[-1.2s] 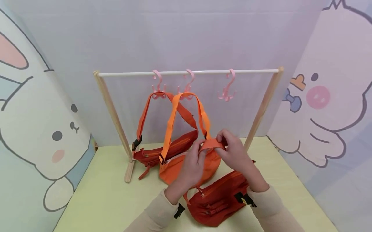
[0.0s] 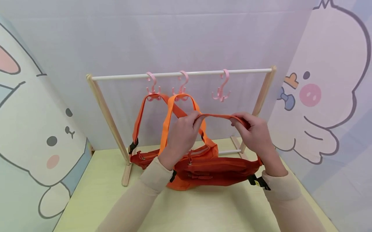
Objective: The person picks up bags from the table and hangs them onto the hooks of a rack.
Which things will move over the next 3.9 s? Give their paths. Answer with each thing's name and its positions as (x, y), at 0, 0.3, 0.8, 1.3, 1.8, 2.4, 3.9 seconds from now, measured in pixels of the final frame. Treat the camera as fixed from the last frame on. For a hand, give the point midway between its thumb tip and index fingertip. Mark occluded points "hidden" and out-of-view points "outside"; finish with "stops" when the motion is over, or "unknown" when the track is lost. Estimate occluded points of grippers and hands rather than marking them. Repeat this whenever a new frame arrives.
dark orange-red waist bag: (216, 172) (214, 161) (216, 151) (218, 147) (217, 149) (217, 150) (214, 150)
left hand: (204, 121) (203, 110) (204, 95) (206, 90) (206, 94) (207, 102) (202, 125)
right hand: (233, 120) (234, 109) (235, 94) (233, 92) (232, 94) (233, 98) (233, 101)

